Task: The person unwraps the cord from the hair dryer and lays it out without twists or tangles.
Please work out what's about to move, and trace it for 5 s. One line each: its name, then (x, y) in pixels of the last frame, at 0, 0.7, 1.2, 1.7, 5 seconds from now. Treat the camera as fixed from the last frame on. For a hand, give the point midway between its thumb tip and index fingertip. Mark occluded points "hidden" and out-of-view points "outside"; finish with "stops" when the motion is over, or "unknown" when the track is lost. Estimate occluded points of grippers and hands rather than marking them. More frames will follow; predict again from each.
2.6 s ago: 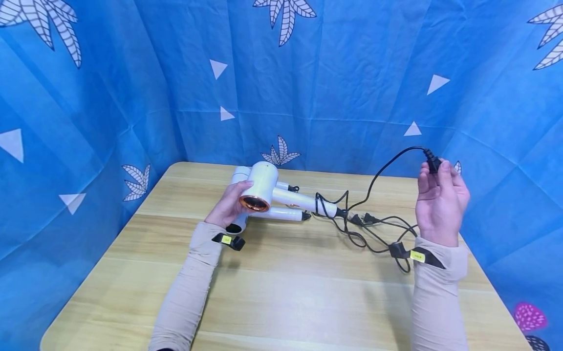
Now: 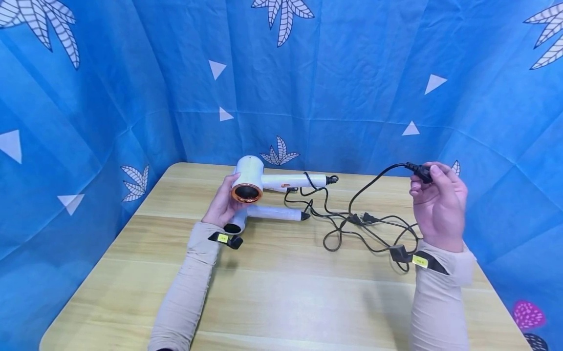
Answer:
white hair dryer with copper ring: (257, 179) (257, 178) (259, 180) (262, 183) (192, 234)
black power cord with plug: (422, 173) (413, 167) (415, 165) (416, 163) hidden
left hand: (237, 175) (237, 173) (239, 175) (242, 178) (168, 232)

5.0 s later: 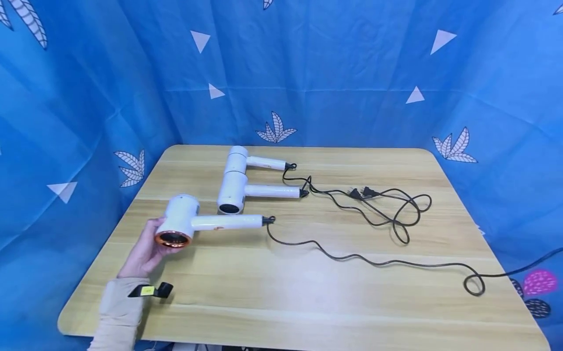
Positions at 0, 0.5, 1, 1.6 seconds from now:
white hair dryer with copper ring: (188, 220) (222, 233) (231, 232) (234, 229)
black power cord with plug: hidden (518, 127) (395, 135) (347, 154)
left hand: (164, 219) (199, 229) (216, 226) (217, 223)

